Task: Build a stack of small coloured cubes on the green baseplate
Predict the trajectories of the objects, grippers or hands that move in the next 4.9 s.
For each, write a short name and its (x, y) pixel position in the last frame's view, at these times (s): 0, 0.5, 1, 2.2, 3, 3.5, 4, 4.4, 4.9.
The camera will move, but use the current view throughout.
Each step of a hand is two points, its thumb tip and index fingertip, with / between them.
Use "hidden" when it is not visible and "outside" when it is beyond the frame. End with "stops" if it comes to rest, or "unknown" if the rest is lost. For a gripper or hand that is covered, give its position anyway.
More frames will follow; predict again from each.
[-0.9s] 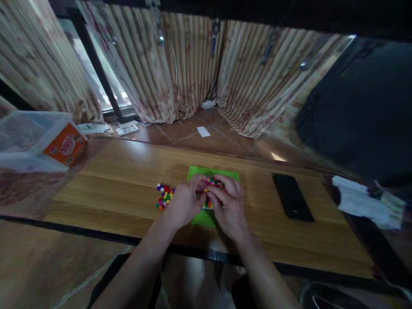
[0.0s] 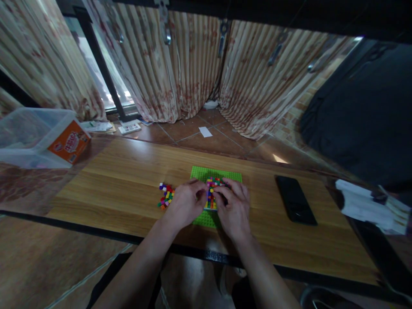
left hand: (204, 193)/(210, 196) (205, 193)/(214, 193) (206, 195)/(215, 195) (206, 194)/(215, 196) (206, 191)/(213, 184) (207, 191)/(213, 177) (209, 191)/(210, 175) stops

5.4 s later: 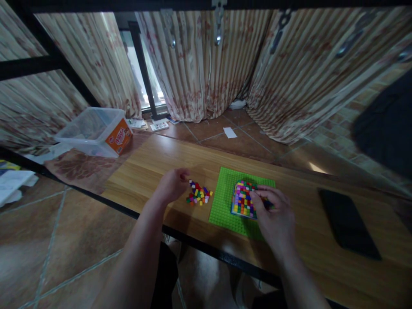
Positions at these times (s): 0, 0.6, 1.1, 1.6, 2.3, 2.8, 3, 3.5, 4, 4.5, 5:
small white cube: (191, 181) (202, 178) (239, 194) (241, 193) (239, 193) (238, 193) (238, 193) (241, 194) hidden hidden hidden
small purple cube: (194, 182) (200, 180) (235, 194) (237, 192) (232, 190) hidden hidden hidden hidden (229, 188) (240, 189)
left hand: (187, 184)/(190, 180) (203, 185)/(204, 182) (236, 198)/(243, 184) (235, 195)/(243, 188) (226, 194)/(236, 192) (226, 197)/(236, 195) (227, 197)/(240, 196) (228, 198)/(240, 195) (229, 198)/(239, 198) (230, 192)/(234, 189) (243, 193)/(245, 190)
right hand: (254, 193)/(252, 196) (260, 191)/(255, 190) (243, 197)/(233, 190) (244, 197)/(237, 194) (249, 194)/(241, 188) (239, 193)/(235, 191) (241, 194)/(236, 190) (247, 195)/(240, 190) (248, 202)/(234, 193) (270, 197)/(260, 186) (281, 195)/(270, 192)

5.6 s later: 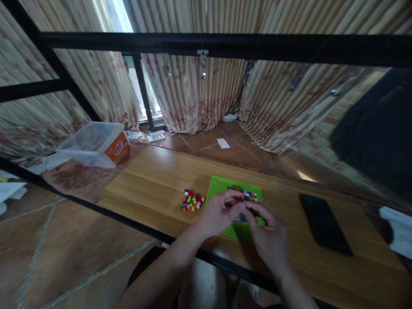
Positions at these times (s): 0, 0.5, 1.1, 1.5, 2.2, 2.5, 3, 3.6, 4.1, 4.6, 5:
left hand: (246, 206)/(247, 200) (255, 239)/(262, 233) (219, 218)/(220, 215) (228, 205)/(221, 192) (234, 210)/(226, 192) (234, 209)/(228, 193) (234, 209)/(229, 194) (234, 210)/(230, 195) (229, 207)/(224, 191) (202, 201)/(203, 199) (219, 203)/(224, 203)
right hand: (244, 210)/(241, 206) (273, 209)/(268, 201) (267, 211)/(258, 207) (251, 208)/(246, 206) (256, 211)/(255, 208) (256, 211)/(255, 207) (259, 210)/(257, 208) (260, 212)/(257, 210) (261, 211)/(260, 210) (264, 209)/(263, 208) (264, 205)/(262, 205)

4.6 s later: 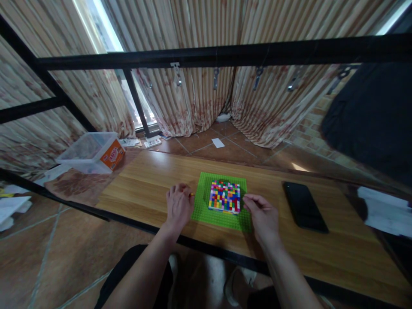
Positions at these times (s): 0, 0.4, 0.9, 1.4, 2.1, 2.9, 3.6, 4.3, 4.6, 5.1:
left hand: (191, 196)/(193, 195) (205, 196)/(209, 195) (234, 199)/(239, 198) (234, 198)/(234, 194) (234, 199)/(236, 199) (235, 198)/(236, 199) (234, 200)/(237, 201) (220, 194)/(223, 192) (195, 187)/(195, 184) (170, 192)/(176, 185)

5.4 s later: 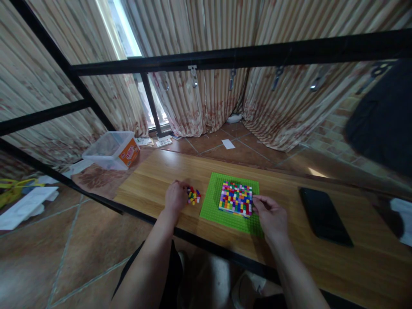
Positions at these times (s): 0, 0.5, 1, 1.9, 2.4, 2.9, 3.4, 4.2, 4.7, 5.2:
small purple cube: hidden (206, 184) (235, 197) (239, 199) (246, 199) (245, 198) hidden hidden hidden hidden
left hand: (184, 190)/(191, 188) (206, 186)/(209, 186) (236, 201)/(237, 199) (234, 201)/(238, 196) (241, 207)/(243, 193) (243, 209)/(244, 194) (240, 209)/(242, 193) (198, 194)/(202, 195) (223, 199)/(228, 199) (228, 201)/(233, 199)
right hand: (253, 197)/(252, 197) (256, 192)/(254, 193) (239, 199)/(234, 195) (246, 200)/(242, 199) (248, 197)/(248, 196) (247, 198)/(246, 196) (247, 198)/(245, 197) (250, 197)/(248, 198) (235, 199)/(230, 191) (235, 200)/(226, 195)

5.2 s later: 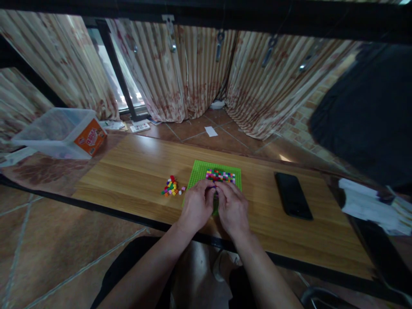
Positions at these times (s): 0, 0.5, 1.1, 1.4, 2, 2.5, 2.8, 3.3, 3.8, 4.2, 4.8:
small red cube: (215, 186) (237, 180) (217, 183) (222, 183) (226, 185) hidden hidden hidden hidden hidden hidden
left hand: (212, 190)/(217, 188) (208, 185)/(211, 183) (211, 187)/(217, 185) (211, 189)/(217, 187) (212, 190)/(217, 188) (211, 193)/(216, 186) (210, 192)/(216, 179) (210, 192)/(216, 178) (208, 188)/(213, 181) stops
right hand: (218, 189)/(210, 184) (240, 183)/(234, 177) (224, 186)/(218, 185) (228, 188)/(223, 186) (229, 187)/(225, 186) (227, 188)/(220, 183) (217, 191)/(209, 183) (216, 191)/(210, 187) (226, 186)/(221, 182) (228, 186)/(223, 182) (227, 187)/(224, 186)

